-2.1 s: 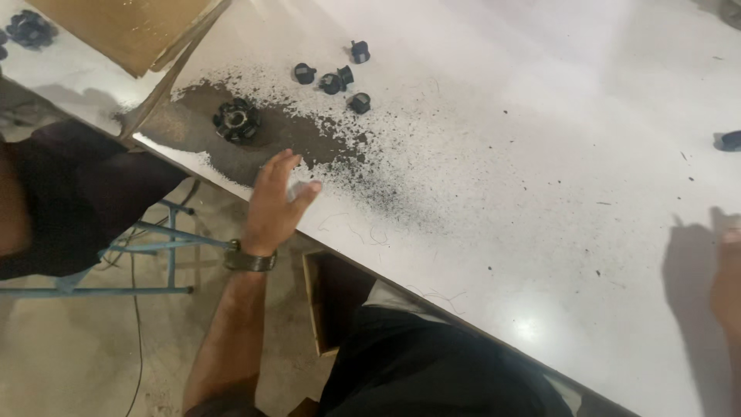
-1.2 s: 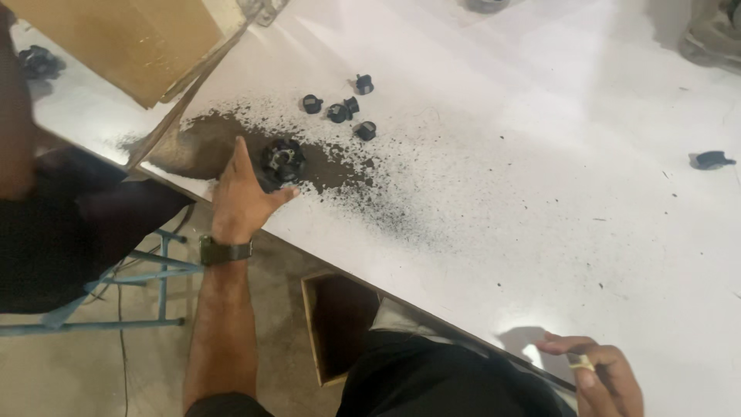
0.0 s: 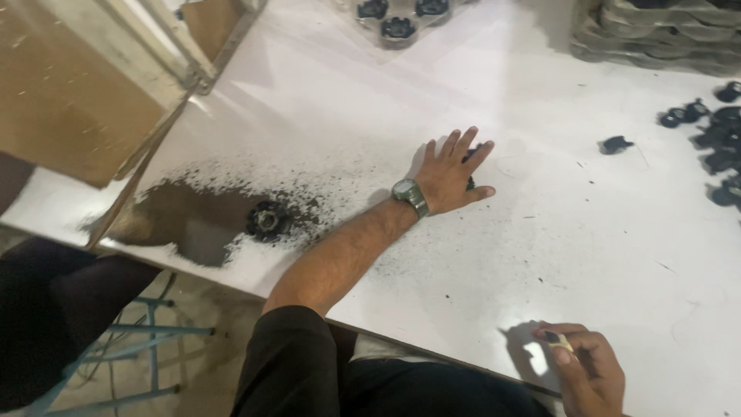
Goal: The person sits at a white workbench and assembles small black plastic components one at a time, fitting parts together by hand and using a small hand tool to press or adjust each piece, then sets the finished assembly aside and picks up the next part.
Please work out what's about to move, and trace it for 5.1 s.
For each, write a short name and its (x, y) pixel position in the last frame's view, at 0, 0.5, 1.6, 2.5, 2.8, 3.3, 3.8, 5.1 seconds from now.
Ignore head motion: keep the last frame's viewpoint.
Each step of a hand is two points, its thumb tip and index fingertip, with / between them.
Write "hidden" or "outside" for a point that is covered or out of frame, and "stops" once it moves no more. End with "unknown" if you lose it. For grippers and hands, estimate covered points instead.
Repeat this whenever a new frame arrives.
black ring stator core: (269, 220) (282, 224) (483, 333) (482, 334) (481, 333) (480, 333) (486, 339) (485, 345)
small blade with taped handle: (558, 342) (555, 332) (496, 364) (500, 367) (502, 371) (503, 371) (524, 345) (494, 370)
left hand: (489, 193)/(486, 145) (304, 237)/(273, 186) (469, 336)/(469, 326) (474, 347)/(471, 338) (471, 343)/(469, 335) (473, 335)/(468, 328) (474, 330)/(478, 321) (468, 336)/(471, 327)
right hand: (558, 346)/(557, 345) (551, 334)/(556, 334) (484, 357)/(496, 349) (487, 359)/(493, 349) (489, 362)/(497, 354) (495, 365)/(501, 358) (520, 347)/(533, 338) (482, 361)/(491, 355)

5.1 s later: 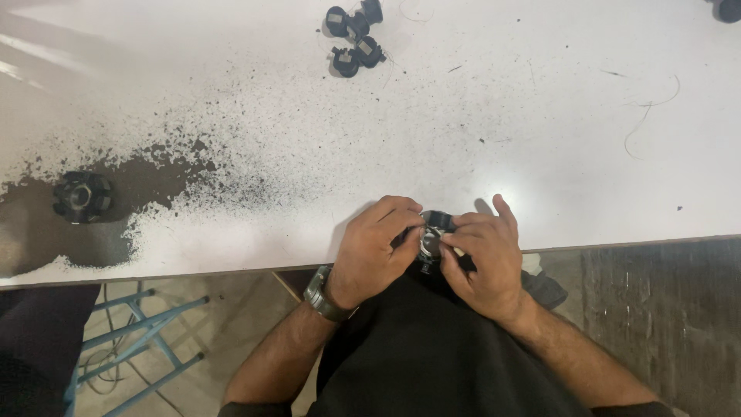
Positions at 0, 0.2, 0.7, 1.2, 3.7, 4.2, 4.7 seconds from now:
black ring stator core: (431, 241) (431, 241) (432, 240) (420, 210) hidden (427, 187) (427, 187)
small blade with taped handle: (456, 251) (459, 251) (452, 245) (432, 206) hidden (431, 184) (431, 184)
left hand: (419, 231)/(420, 221) (421, 232)/(420, 221) (415, 234)/(416, 228) (389, 212)/(383, 198) unknown
right hand: (443, 247)/(449, 239) (446, 245)/(452, 240) (447, 246)/(452, 242) (434, 212)/(437, 196) outside (727, 43)/outside (464, 243)/(466, 211)

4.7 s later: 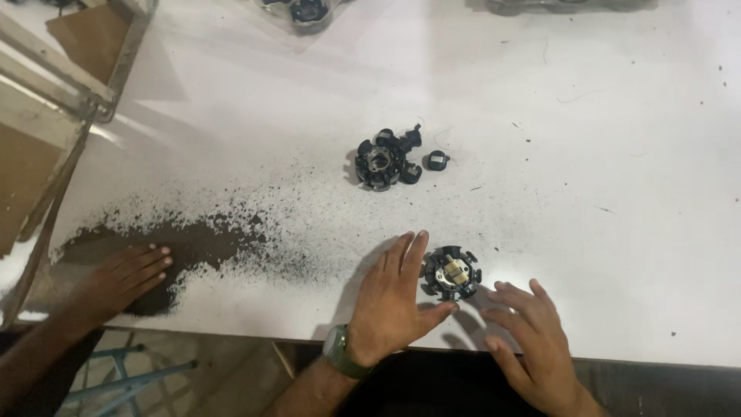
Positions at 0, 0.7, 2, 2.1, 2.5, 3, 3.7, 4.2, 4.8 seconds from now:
black ring stator core: (450, 273) (515, 246) (554, 240) stops
black ring stator core: (379, 162) (386, 153) (463, 310) (465, 312) (458, 314) (458, 312) (456, 314) stops
small blade with taped handle: (455, 272) (520, 246) (501, 326) (495, 328) (485, 339) (485, 333) (493, 335) (491, 326) (484, 335)
left hand: (448, 310)/(414, 236) (404, 173)/(363, 121) (456, 322)/(456, 300) (457, 323)/(453, 302) (454, 321)/(452, 309) (457, 319)/(452, 312) (452, 315)/(445, 299) (444, 323)/(452, 313) (436, 313)/(439, 303)
right hand: (480, 331)/(482, 302) (518, 252)/(533, 250) (489, 332)/(504, 318) (481, 336)/(494, 322) (470, 338)/(476, 326) (473, 333)/(476, 322) (477, 328)/(485, 318) (474, 322)/(479, 309) (467, 331)/(472, 322)

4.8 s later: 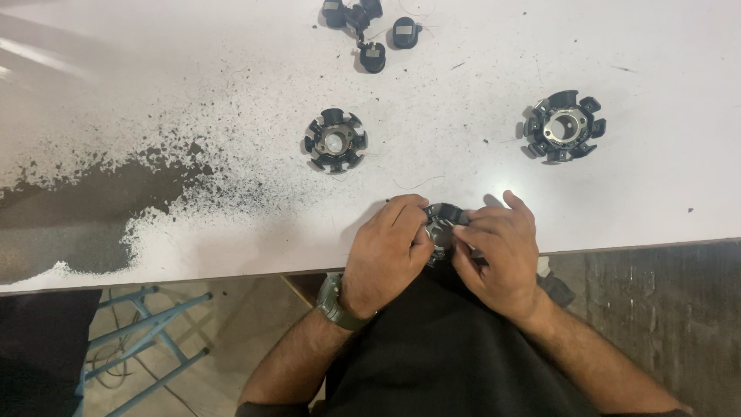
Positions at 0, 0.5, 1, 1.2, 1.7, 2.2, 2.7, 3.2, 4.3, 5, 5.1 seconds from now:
black ring stator core: (442, 233) (441, 232) (543, 169) (550, 168) stops
black ring stator core: (335, 141) (335, 141) (395, 180) (419, 222) (427, 222) (426, 223) (429, 219) (430, 220) (422, 226) stops
small blade with taped handle: (472, 249) (465, 238) (572, 168) (560, 190) (459, 240) (458, 240) (458, 238) (458, 243) (461, 228) (458, 232) (456, 241)
left hand: (419, 228)/(422, 217) (420, 236)/(421, 224) (416, 203)/(370, 120) (438, 259)/(431, 193) (425, 226)/(420, 212) (421, 228)/(418, 216) (425, 224)/(419, 219) (425, 223)/(418, 218) (410, 212)/(408, 199) stops
right hand: (456, 241)/(461, 233) (459, 239)/(459, 228) (566, 172)/(575, 172) (551, 188)/(571, 182) (448, 236)/(450, 226) (447, 236)/(450, 227) (447, 235)/(449, 223) (448, 234)/(449, 227) (447, 223)/(451, 211) (445, 226)/(446, 214) (441, 235)/(443, 225)

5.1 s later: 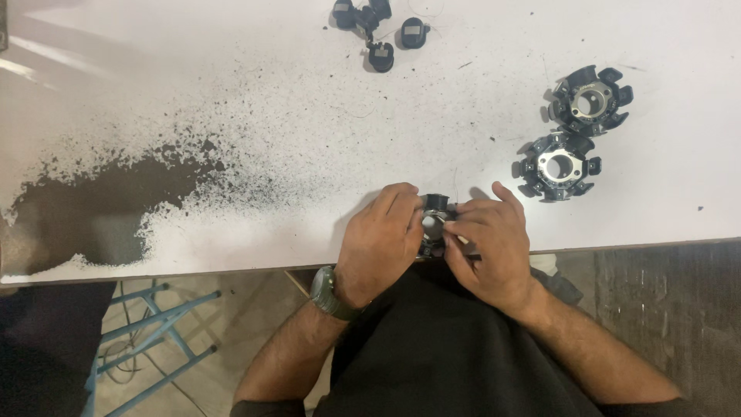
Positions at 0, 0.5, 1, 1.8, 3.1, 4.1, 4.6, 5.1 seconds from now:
black ring stator core: (558, 167) (558, 167) (558, 167) (576, 170) hidden hidden hidden hidden
black ring stator core: hidden hidden hidden (125, 183) (131, 193) (461, 224) (453, 221) (456, 220)
small blade with taped handle: (463, 240) (460, 237) (455, 229) (697, 213) hidden (494, 245) (485, 245) (488, 239)
left hand: (419, 213)/(418, 202) (415, 223)/(413, 211) (413, 221)/(403, 194) (572, 206)/(595, 112) (207, 201)/(117, 170) (454, 232)/(448, 212) (451, 228)/(448, 215) (453, 224)/(445, 222)
right hand: (447, 234)/(450, 224) (448, 229)/(449, 222) (450, 228)/(447, 217) (697, 222)/(724, 222) (673, 184)/(689, 177) (480, 241)/(489, 231) (472, 238)/(475, 226) (475, 234)/(478, 221)

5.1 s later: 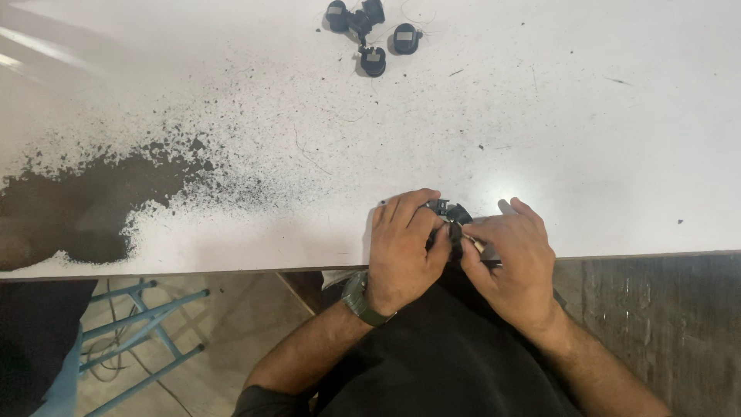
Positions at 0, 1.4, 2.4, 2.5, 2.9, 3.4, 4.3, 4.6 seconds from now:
black ring stator core: (447, 228) (450, 237) (450, 238) (449, 239) (449, 238) (449, 235) outside outside
small blade with taped handle: (478, 247) (488, 244) (469, 255) (468, 255) (472, 256) (466, 243) (624, 156) (581, 181)
small bunch of black coil bobbins: (369, 35) (369, 35) (369, 35) (369, 35) (369, 35) (369, 35) (401, 32) (417, 167)
left hand: (444, 230)/(436, 228) (426, 242)/(429, 232) (432, 229)/(433, 216) (431, 230)/(431, 219) (426, 241)/(427, 231) (432, 248)/(435, 235) (437, 38)/outside (434, 184)/(444, 135)
right hand: (466, 241)/(469, 228) (474, 236)/(480, 225) (456, 250)/(463, 242) (454, 250)/(459, 241) (457, 249)/(464, 244) (459, 247)/(458, 238) (622, 169)/(642, 161) (582, 188)/(603, 178)

